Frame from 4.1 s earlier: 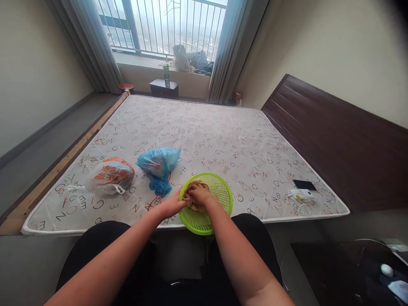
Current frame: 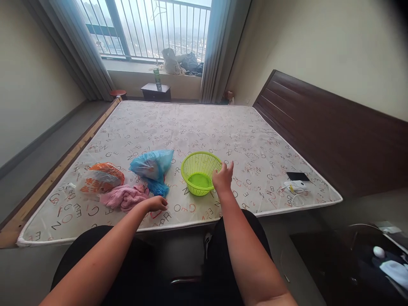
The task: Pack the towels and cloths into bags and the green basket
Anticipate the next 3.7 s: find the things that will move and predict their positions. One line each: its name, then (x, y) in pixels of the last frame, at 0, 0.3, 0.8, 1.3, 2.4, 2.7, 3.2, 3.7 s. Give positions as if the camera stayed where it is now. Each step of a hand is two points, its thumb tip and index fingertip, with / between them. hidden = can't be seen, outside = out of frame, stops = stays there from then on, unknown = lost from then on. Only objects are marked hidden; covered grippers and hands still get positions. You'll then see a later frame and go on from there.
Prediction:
blue drawstring plastic bag: (153, 168) (156, 170) (148, 177) (151, 180) (156, 183) stops
left hand: (170, 209)/(168, 206) (168, 189)/(166, 187) (148, 211)/(148, 206) (147, 213)/(153, 211) (155, 186)/(155, 188) (149, 184)/(150, 185) (162, 189)/(161, 189) (160, 193)/(163, 188)
right hand: (215, 171)/(219, 163) (183, 189)/(176, 186) (164, 211)/(160, 185) (159, 207)/(155, 201) (172, 186)/(170, 190) (174, 185)/(175, 183) (171, 188)/(166, 183) (175, 186)/(174, 185)

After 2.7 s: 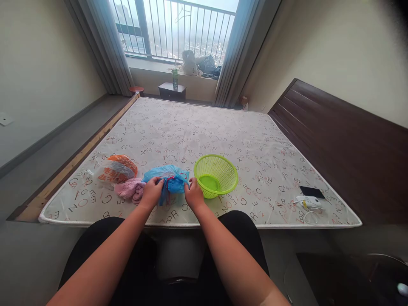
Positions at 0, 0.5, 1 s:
left hand: (164, 179)/(164, 181) (176, 186)/(174, 186) (172, 189)/(176, 185)

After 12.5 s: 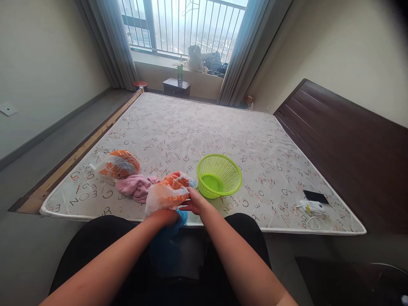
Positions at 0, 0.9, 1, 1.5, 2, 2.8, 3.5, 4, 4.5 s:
blue drawstring plastic bag: (167, 241) (170, 214) (170, 210) (176, 211) (176, 193) (169, 193) (168, 193) (161, 190) (158, 194)
white and orange plastic bag: (169, 192) (189, 156) stops
left hand: (181, 214)/(182, 201) (175, 188)/(180, 180) (172, 180)/(174, 171) (185, 194)/(182, 178) (177, 181)/(177, 179) (166, 175)/(169, 176) (172, 179)/(165, 182) (152, 166)/(148, 172) (132, 159)/(127, 167)
right hand: (183, 188)/(178, 191) (183, 183)/(187, 179) (185, 180)/(191, 176) (186, 182)/(187, 178) (184, 180)/(189, 174) (175, 204)/(171, 205) (175, 213)/(177, 214) (180, 216)/(182, 217) (184, 218)/(185, 218)

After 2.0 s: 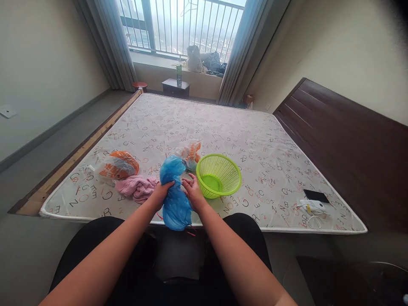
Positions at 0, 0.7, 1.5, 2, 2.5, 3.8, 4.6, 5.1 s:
blue drawstring plastic bag: (175, 194) (168, 193) (167, 193) (160, 190) (157, 194) (160, 181) (175, 191) (178, 182)
left hand: (176, 182)/(176, 179) (165, 175)/(168, 176) (171, 180)/(164, 182) (150, 166)/(146, 173) (130, 160)/(126, 168) (127, 163)/(122, 162) (173, 179)/(177, 184) (182, 198)/(181, 185)
right hand: (183, 181)/(188, 174) (174, 204)/(170, 206) (174, 213)/(176, 214) (180, 216)/(182, 217) (184, 218)/(184, 219) (184, 197)/(182, 199) (175, 203)/(175, 206) (173, 205)/(172, 205)

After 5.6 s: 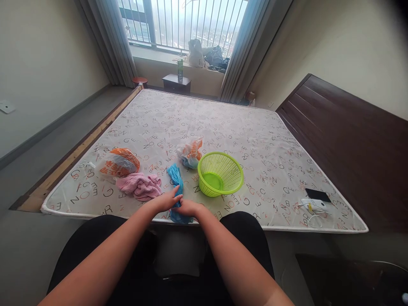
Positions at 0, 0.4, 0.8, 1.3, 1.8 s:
left hand: (182, 196)/(179, 186) (174, 191)/(179, 180) (178, 201)/(177, 182) stops
right hand: (172, 211)/(173, 206) (174, 201)/(173, 202) (182, 193)/(178, 194) (178, 202)/(179, 192) (177, 201)/(176, 194)

